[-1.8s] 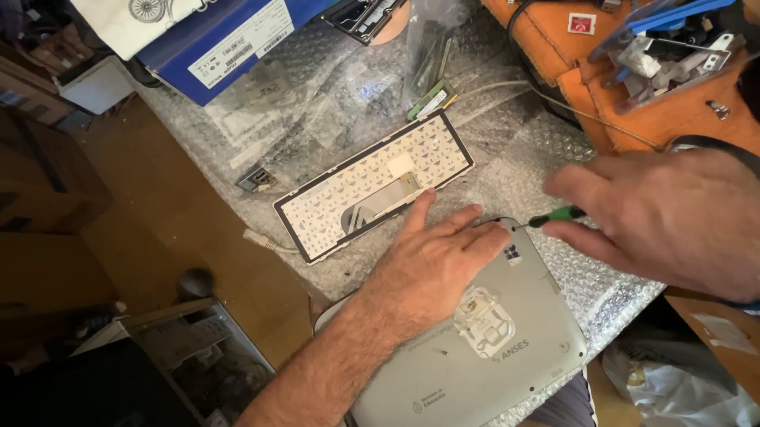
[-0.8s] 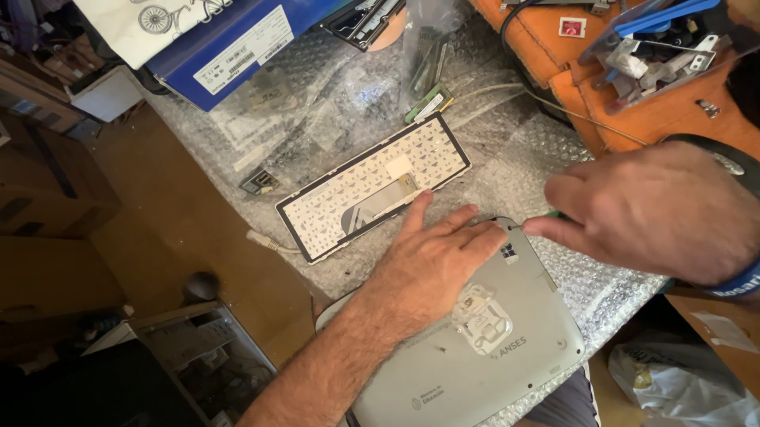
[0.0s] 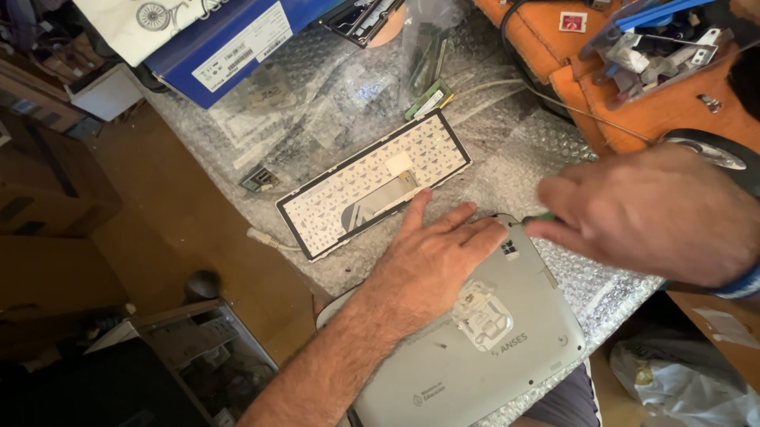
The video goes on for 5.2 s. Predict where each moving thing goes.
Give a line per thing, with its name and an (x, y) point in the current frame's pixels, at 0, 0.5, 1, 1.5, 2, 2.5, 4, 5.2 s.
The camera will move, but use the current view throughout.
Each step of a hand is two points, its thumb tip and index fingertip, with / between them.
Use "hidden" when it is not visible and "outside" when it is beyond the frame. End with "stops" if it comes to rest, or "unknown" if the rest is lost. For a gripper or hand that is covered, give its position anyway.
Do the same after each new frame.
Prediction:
green and black screwdriver: (546, 217) (554, 209) (557, 210) (614, 248) (570, 374) (553, 323) (587, 369) (665, 272)
left hand: (451, 259)/(500, 232) (452, 258)/(498, 232) (446, 258)/(500, 232) (448, 261)/(483, 226) (484, 373)/(468, 370) (453, 359)/(439, 348) (476, 392)/(467, 383) (448, 403)/(425, 353)
right hand: (533, 234)/(581, 221) (529, 223)/(587, 204) (545, 224)/(566, 205) (610, 274)/(626, 252) (574, 400)/(574, 357) (560, 347)/(564, 309) (599, 394)/(599, 354) (678, 287)/(692, 276)

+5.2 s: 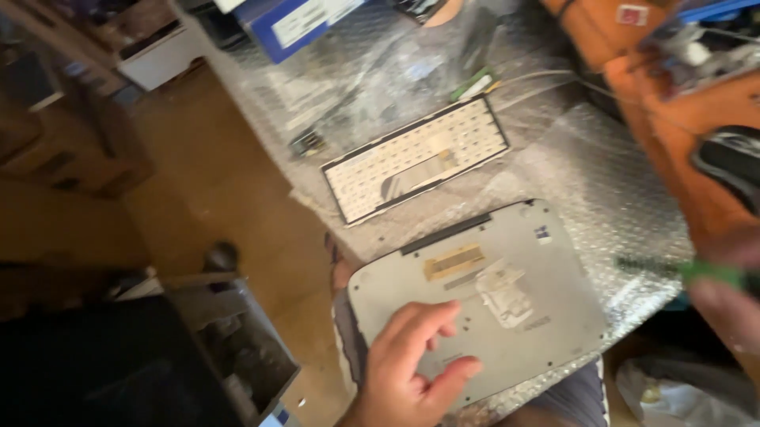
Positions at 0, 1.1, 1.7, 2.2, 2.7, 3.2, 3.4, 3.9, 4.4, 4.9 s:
green and black screwdriver: (689, 270) (604, 195) (595, 192) (589, 188) (590, 188) (600, 186) (596, 189) (587, 187) (586, 189) (594, 186)
left hand: (471, 357)/(454, 308) (460, 331)/(446, 291) stops
right hand: (700, 286)/(716, 276) (603, 212)/(615, 190) (579, 204)/(613, 194) (567, 203)/(615, 188) (576, 200)/(589, 181) (573, 199)/(625, 186) (564, 203)/(620, 191) (571, 204)/(585, 174) (577, 197)/(600, 182) (562, 199)/(619, 184)

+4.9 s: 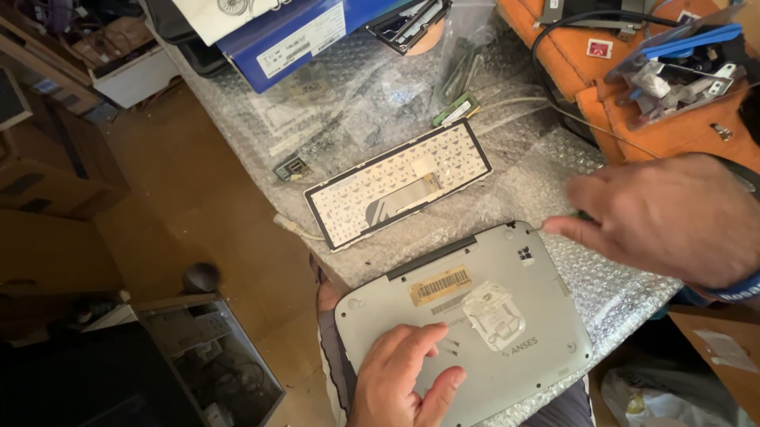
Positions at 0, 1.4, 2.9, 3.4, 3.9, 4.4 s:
green and black screwdriver: (579, 215) (603, 217) (545, 356) (543, 356) (563, 378) (573, 383)
left hand: (454, 368)/(442, 327) (451, 360)/(444, 328) (465, 354)/(456, 334) (462, 353)/(456, 339) (467, 354)/(468, 353) (466, 360)/(470, 370)
right hand: (549, 227)/(603, 213) (586, 239)/(605, 218) (537, 375)/(552, 348) (542, 378)/(553, 342) (564, 404)/(568, 361) (575, 409)/(585, 368)

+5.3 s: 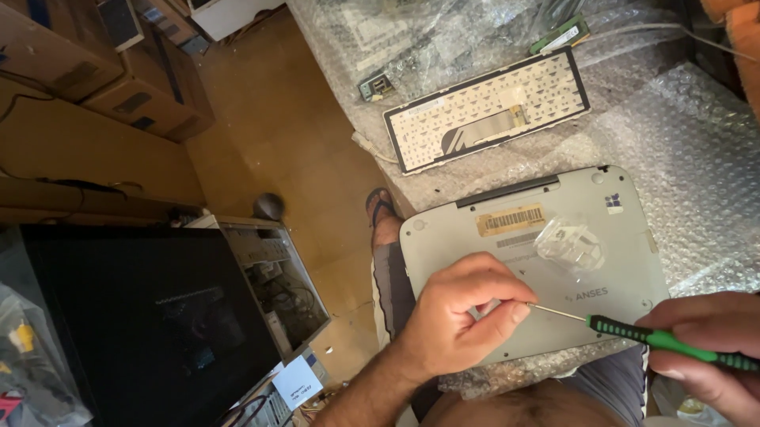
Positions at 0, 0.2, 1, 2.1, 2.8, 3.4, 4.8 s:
green and black screwdriver: (660, 339) (657, 335) (456, 221) (430, 223) (467, 225) (452, 226) outside
left hand: (526, 303)/(535, 299) (521, 305)/(530, 298) (409, 247)/(409, 236) (425, 248)/(413, 255) (406, 246)/(392, 222) (432, 261)/(405, 220) (466, 292)/(460, 304)
right hand: (668, 367)/(677, 332) (665, 362)/(671, 318) (461, 236)/(460, 214) (427, 240)/(439, 212) (458, 240)/(484, 214) (450, 247)/(469, 218) (736, 286)/(744, 281)

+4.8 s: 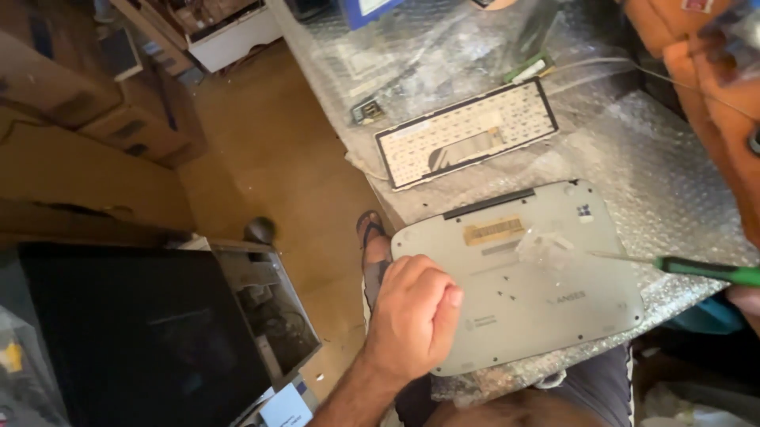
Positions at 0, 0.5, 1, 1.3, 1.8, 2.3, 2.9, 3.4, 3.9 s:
green and black screwdriver: (730, 274) (630, 330) (591, 319) (583, 307) (602, 304) (646, 282) (640, 286) (669, 286) (735, 300)
small clear plastic case: (546, 251) (546, 251) (546, 251) (546, 251) (546, 251) (546, 245) (546, 245) (558, 247) (580, 261)
left hand: (452, 287)/(447, 301) (501, 295)/(500, 296) (488, 288)/(500, 292) (486, 282)/(497, 285) (505, 286)/(500, 283) (562, 269)/(556, 266) (547, 271)/(563, 257) (570, 273)/(572, 269) (577, 298)/(588, 244)
right hand: (698, 287)/(705, 282) (634, 353)/(645, 323) (594, 341)/(603, 314) (584, 326)/(597, 298) (608, 329)/(617, 301) (649, 299)/(662, 277) (643, 305)/(661, 282) (675, 313)/(688, 281) (746, 307)/(719, 303)

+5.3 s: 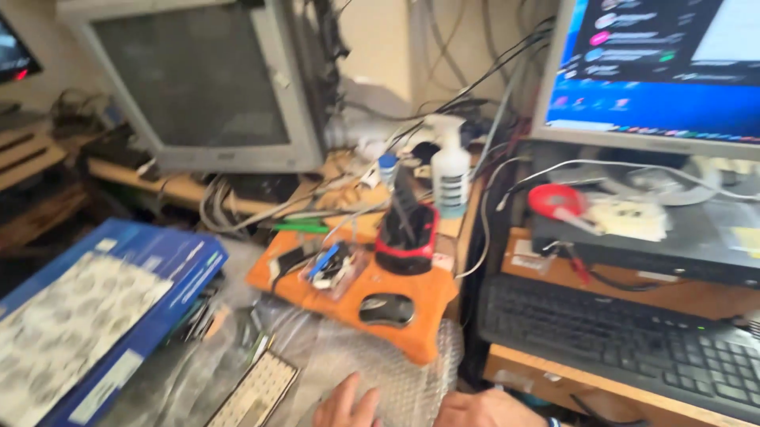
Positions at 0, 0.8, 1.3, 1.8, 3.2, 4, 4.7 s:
green and black screwdriver: hidden hidden outside outside outside outside (322, 317)
left hand: (377, 422)/(374, 392) (404, 382)/(390, 358) outside outside outside outside outside

